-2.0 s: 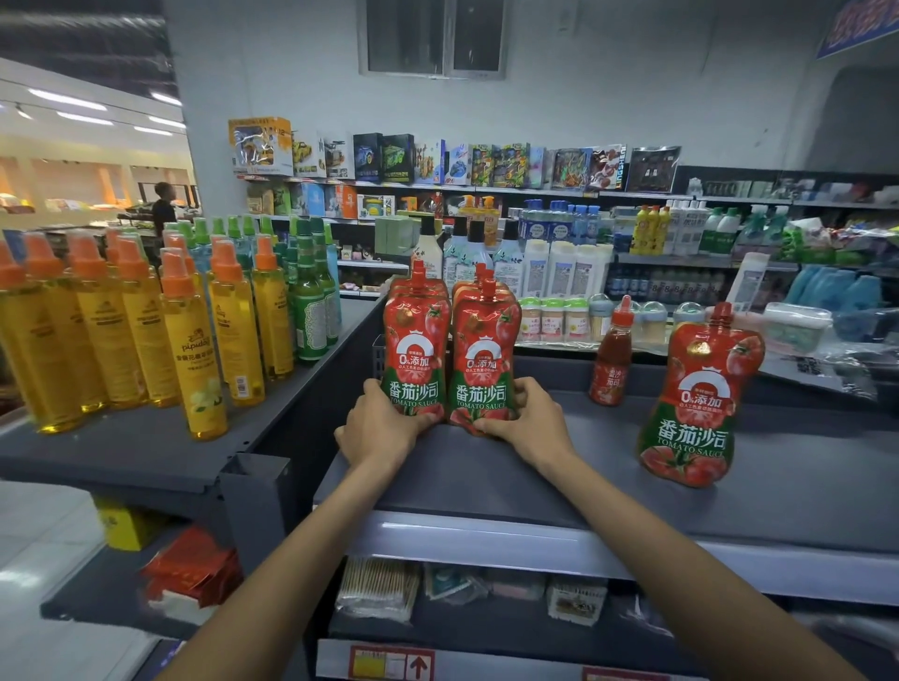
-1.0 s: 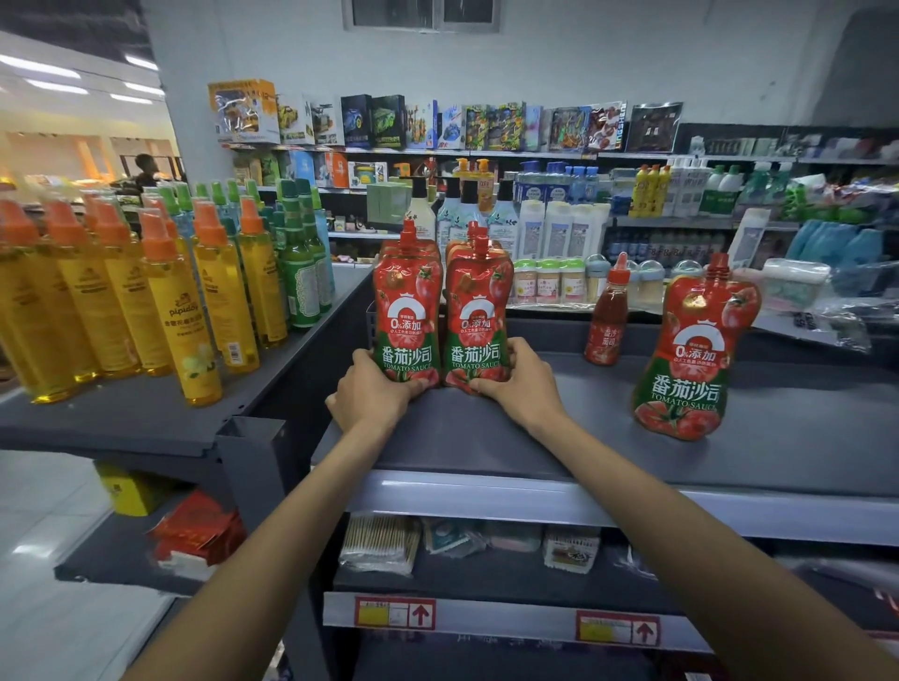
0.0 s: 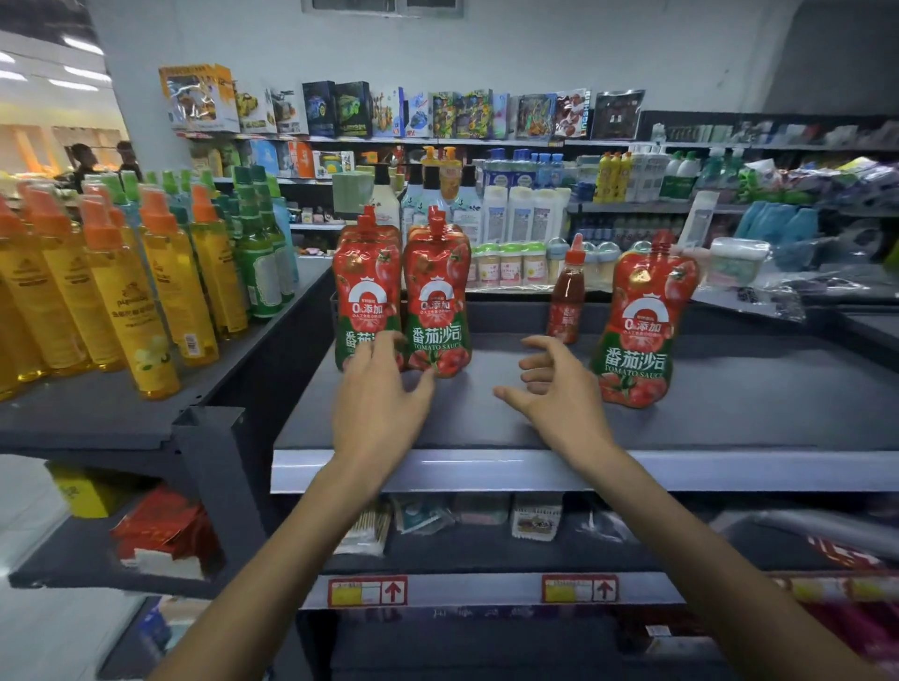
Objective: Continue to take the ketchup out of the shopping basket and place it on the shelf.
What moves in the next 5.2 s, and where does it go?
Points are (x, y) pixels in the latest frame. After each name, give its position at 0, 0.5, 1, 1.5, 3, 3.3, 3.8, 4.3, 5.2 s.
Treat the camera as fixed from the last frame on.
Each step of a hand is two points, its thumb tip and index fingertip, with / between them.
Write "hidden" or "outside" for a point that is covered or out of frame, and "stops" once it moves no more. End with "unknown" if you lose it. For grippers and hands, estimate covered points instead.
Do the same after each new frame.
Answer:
red and green ketchup pouch: (645, 324) (645, 324) (624, 328) (472, 322) (376, 326) (376, 323) (382, 322) (383, 319) (381, 314)
left hand: (434, 367)/(403, 342) (659, 354)/(618, 312) (629, 352)/(621, 331) (468, 308)/(468, 306) (355, 295)/(357, 300) (358, 299)/(354, 298) (369, 376)/(349, 357) (367, 363)/(342, 344) (370, 367)/(341, 344)
right hand: (491, 388)/(522, 344) (647, 374)/(709, 341) (618, 398)/(628, 363) (472, 399)/(480, 366) (360, 401)/(383, 366) (359, 399)/(387, 367) (381, 394)/(402, 368) (382, 378)/(403, 353) (382, 385)/(401, 358)

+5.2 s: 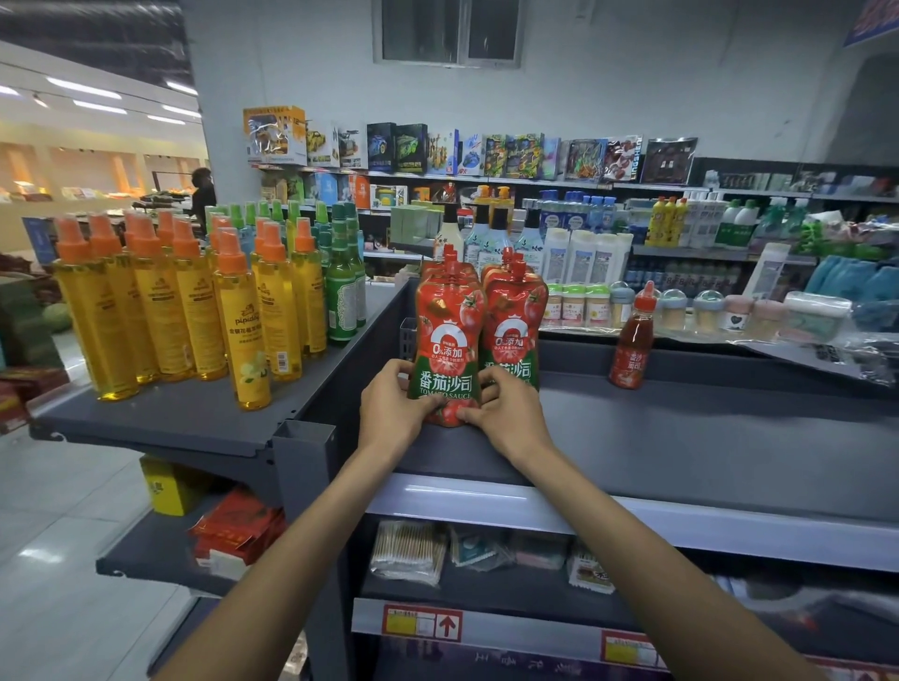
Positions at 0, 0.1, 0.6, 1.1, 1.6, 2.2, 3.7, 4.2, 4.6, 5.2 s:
left hand: (444, 397)/(418, 373) (444, 397)/(418, 374) (453, 412)/(431, 388) outside outside outside outside outside outside outside
right hand: (453, 415)/(472, 390) (455, 415)/(474, 391) (516, 437)/(524, 399) outside unknown

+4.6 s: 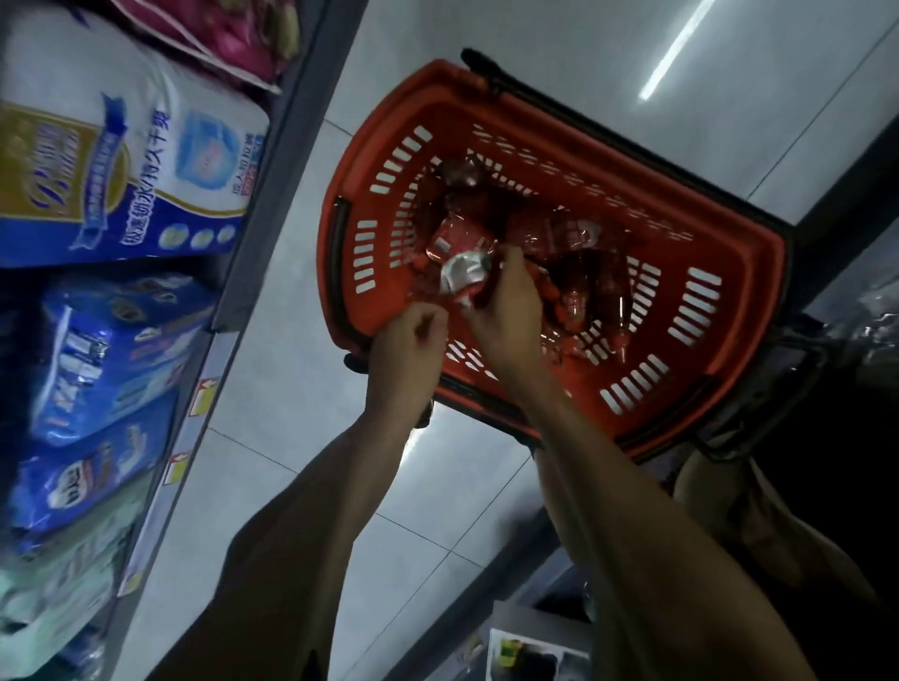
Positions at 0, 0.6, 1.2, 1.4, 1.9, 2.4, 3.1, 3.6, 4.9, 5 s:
red and green ketchup pouch: (465, 260) (455, 357) (439, 344) (364, 371) hidden hidden hidden hidden outside outside
red and green ketchup pouch: (555, 233) (554, 247) (559, 297) (779, 400) hidden hidden hidden hidden hidden hidden
left hand: (444, 307)/(445, 313) (477, 350)/(468, 349) (434, 300)/(424, 317) (380, 316)/(392, 318) unknown
right hand: (453, 297)/(488, 259) (535, 267)/(530, 227) (531, 292)/(559, 284) (727, 420)/(826, 351) unknown

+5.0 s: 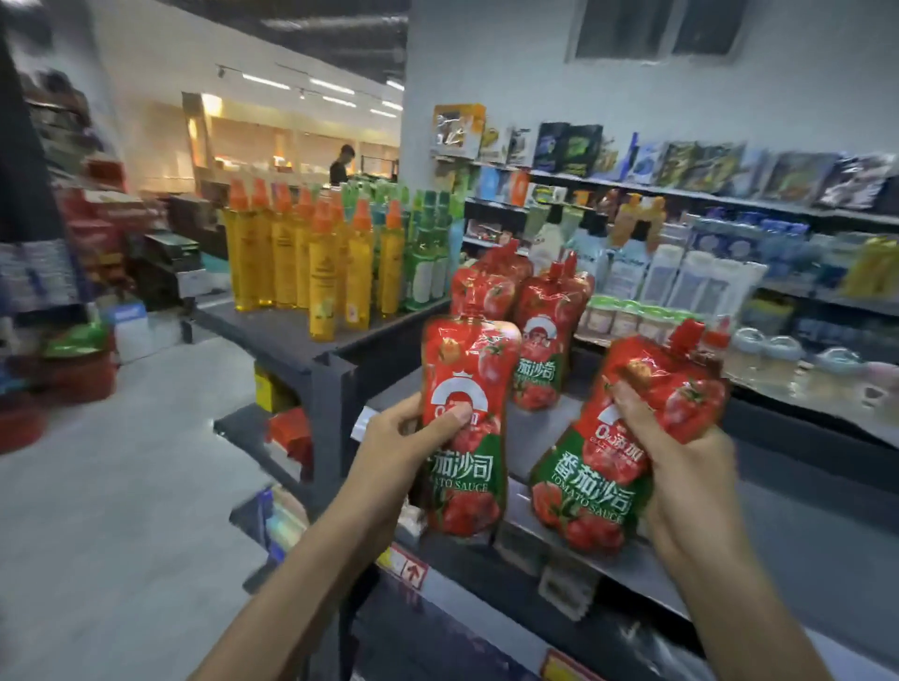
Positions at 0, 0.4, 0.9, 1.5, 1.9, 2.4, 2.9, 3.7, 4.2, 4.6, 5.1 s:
red and green ketchup pouch: (466, 421) (527, 374) (570, 380) (568, 385) (554, 357) (534, 354) stops
red and green ketchup pouch: (625, 442) (715, 411) (718, 430) stops
left hand: (467, 409)/(470, 399) (530, 368)/(534, 362) (575, 375)/(576, 369) (572, 372)/(578, 366) (493, 334)/(462, 305) (496, 383)/(440, 337) (494, 383)/(446, 347) (494, 382)/(447, 342) (488, 382)/(441, 352) (479, 385)/(428, 350) (652, 453)/(638, 420)
right hand: (617, 392)/(620, 381) (697, 367)/(715, 368) (717, 426)/(773, 415) (543, 433)/(567, 407) (526, 396)/(544, 372) (503, 402)/(542, 379) (506, 408)/(544, 387) (503, 408)/(543, 387) (505, 409)/(545, 389) (525, 417)/(572, 384) (698, 494)/(746, 500)

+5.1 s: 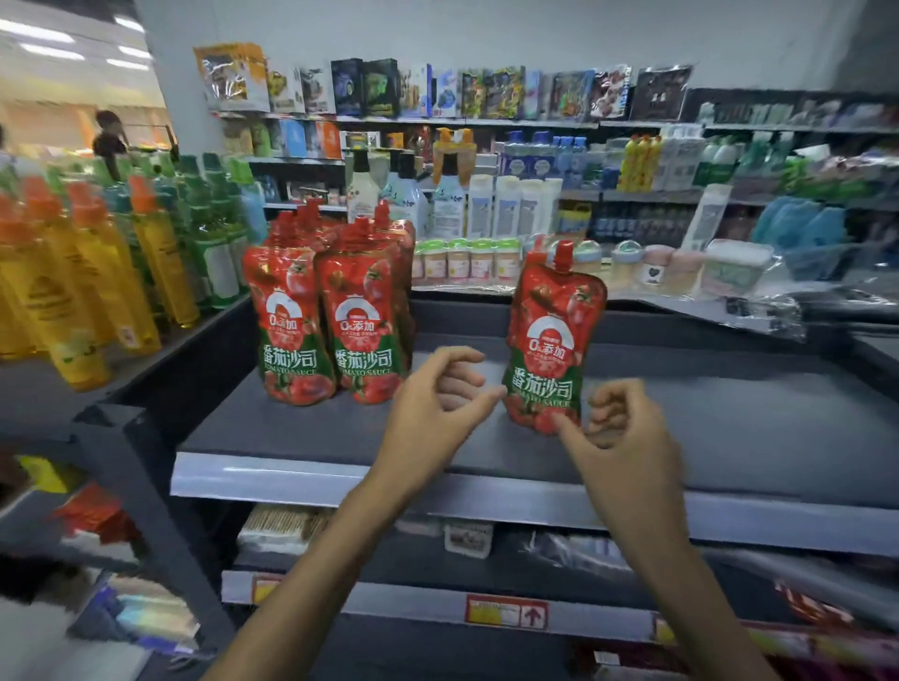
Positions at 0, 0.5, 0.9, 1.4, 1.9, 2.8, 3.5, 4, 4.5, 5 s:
red and green ketchup pouch: (552, 344) (541, 352) (369, 356) (207, 381) (254, 347) (254, 342) (246, 336) (227, 352) hidden hidden
left hand: (503, 392)/(483, 363) (532, 318)/(528, 333) (349, 292)/(365, 305) (193, 308)/(215, 311) (222, 344)/(228, 326) (260, 375)/(256, 356) (264, 394)/(243, 361) (273, 505)/(277, 491) outside outside
right hand: (548, 415)/(586, 407) (512, 421)/(530, 387) (361, 441)/(375, 399) (226, 465)/(248, 397) (265, 418)/(292, 374) (271, 419)/(299, 386) (274, 418)/(305, 382) (433, 541)/(446, 497) outside outside

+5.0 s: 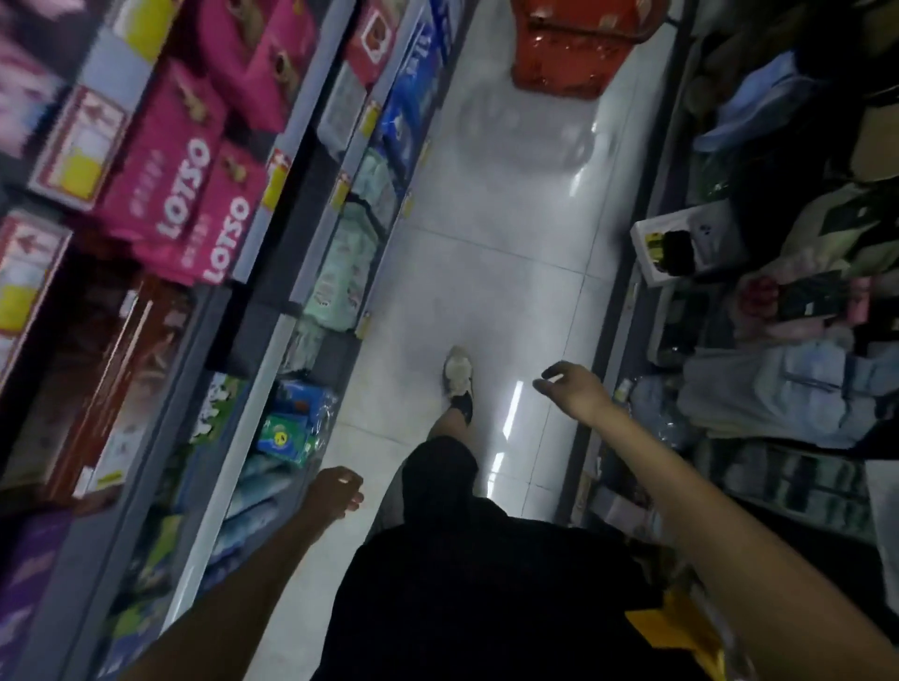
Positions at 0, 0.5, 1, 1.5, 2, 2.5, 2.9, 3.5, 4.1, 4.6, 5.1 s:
red and green ketchup pouch: hidden hidden (554, 40) (554, 40) (554, 40) (543, 49) (551, 28) outside (547, 11) outside outside
small red ketchup bottle: hidden hidden hidden hidden hidden hidden hidden hidden (585, 56) outside outside
left hand: (356, 487)/(357, 492) (521, 153)/(525, 158) (522, 61)/(522, 68) outside outside (566, 29)/(556, 40) (565, 20)/(551, 14) outside (554, 4)/(538, 24) outside outside
right hand: (530, 385)/(542, 381) (651, 303)/(667, 304) (686, 2)/(686, 10) outside (584, 1)/(583, 14) (559, 62)/(559, 49) (562, 38)/(562, 37) outside (574, 53)/(571, 56) outside outside

